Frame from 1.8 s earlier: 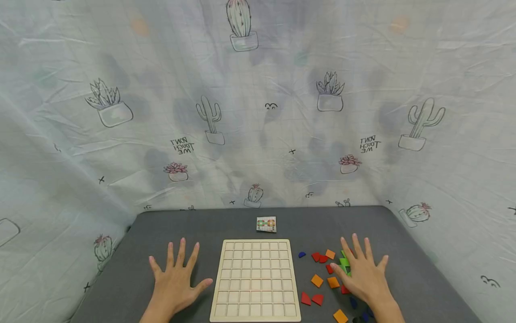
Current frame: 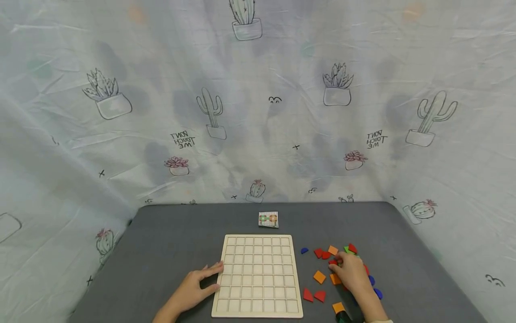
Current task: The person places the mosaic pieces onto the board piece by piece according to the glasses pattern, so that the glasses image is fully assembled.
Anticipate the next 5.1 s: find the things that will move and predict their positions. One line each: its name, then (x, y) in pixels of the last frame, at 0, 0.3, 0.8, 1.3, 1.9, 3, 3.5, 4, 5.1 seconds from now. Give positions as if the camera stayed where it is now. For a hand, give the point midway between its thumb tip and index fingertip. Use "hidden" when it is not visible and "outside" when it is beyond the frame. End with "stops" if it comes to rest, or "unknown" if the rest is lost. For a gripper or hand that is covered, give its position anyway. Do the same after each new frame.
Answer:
red quarter-circle tile: (333, 263) (333, 263) (333, 260) (328, 256) (306, 252) (286, 250) stops
right hand: (331, 266) (331, 267) (330, 265) (325, 258) (303, 252) (284, 249) (282, 249) (282, 250) (309, 249)

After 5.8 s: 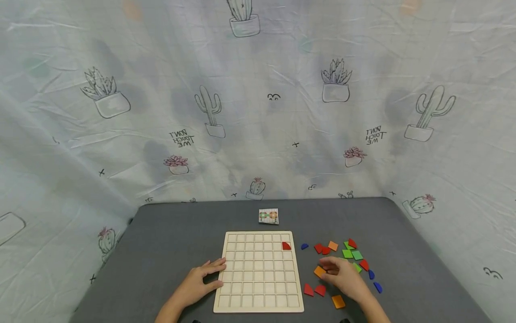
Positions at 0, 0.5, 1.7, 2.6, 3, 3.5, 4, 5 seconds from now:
orange square tile: (319, 272) (319, 272) (299, 253) (278, 246) stops
right hand: (318, 273) (316, 275) (295, 255) (275, 248) (273, 248) (272, 249) (282, 241) (311, 289)

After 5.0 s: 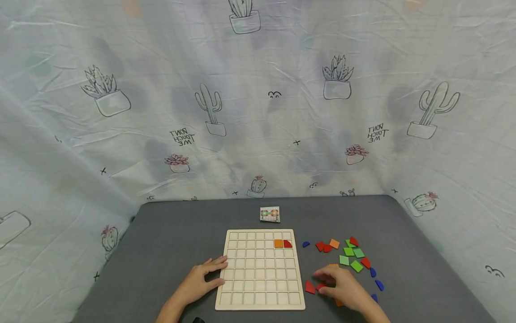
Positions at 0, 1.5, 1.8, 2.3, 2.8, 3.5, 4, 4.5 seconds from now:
red quarter-circle tile: (320, 287) (319, 285) (315, 279) (296, 256) (277, 242) (269, 244) stops
right hand: (312, 287) (317, 289) (311, 280) (293, 256) (274, 240) (267, 243) stops

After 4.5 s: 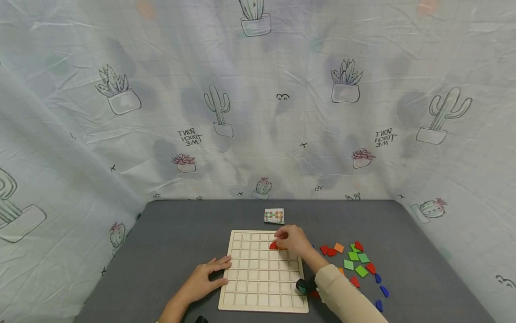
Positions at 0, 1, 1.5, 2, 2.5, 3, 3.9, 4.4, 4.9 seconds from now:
orange square tile: (341, 271) (341, 271) (341, 271) (341, 271) (340, 274) (335, 268) (281, 254) (273, 255) (272, 256)
right hand: (273, 242) (322, 258) (337, 273) (337, 275) (335, 279) (330, 273) (276, 255) (269, 257) (269, 258)

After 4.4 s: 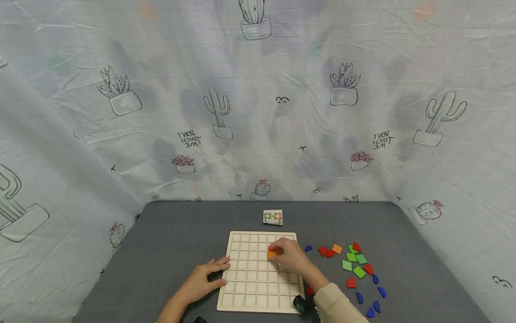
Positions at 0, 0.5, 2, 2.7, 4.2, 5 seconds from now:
red quarter-circle tile: (310, 292) (310, 292) (310, 292) (310, 289) (318, 284) (291, 270)
right hand: (268, 257) (267, 259) (295, 263) (303, 294) (316, 288) (288, 272)

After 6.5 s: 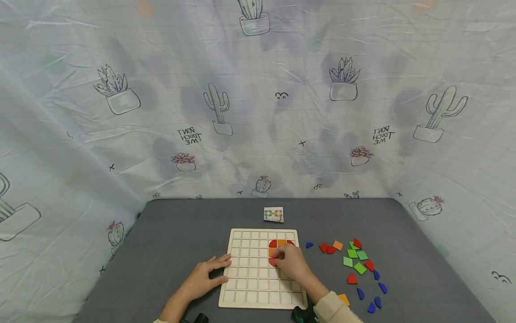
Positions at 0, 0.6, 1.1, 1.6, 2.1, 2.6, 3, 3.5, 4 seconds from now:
orange square tile: (344, 300) (344, 300) (344, 300) (344, 300) (344, 300) (341, 298) (335, 293) (312, 274) (290, 264)
right hand: (271, 263) (277, 257) (300, 263) (333, 286) (341, 301) (339, 304) (331, 298) (308, 278) (287, 266)

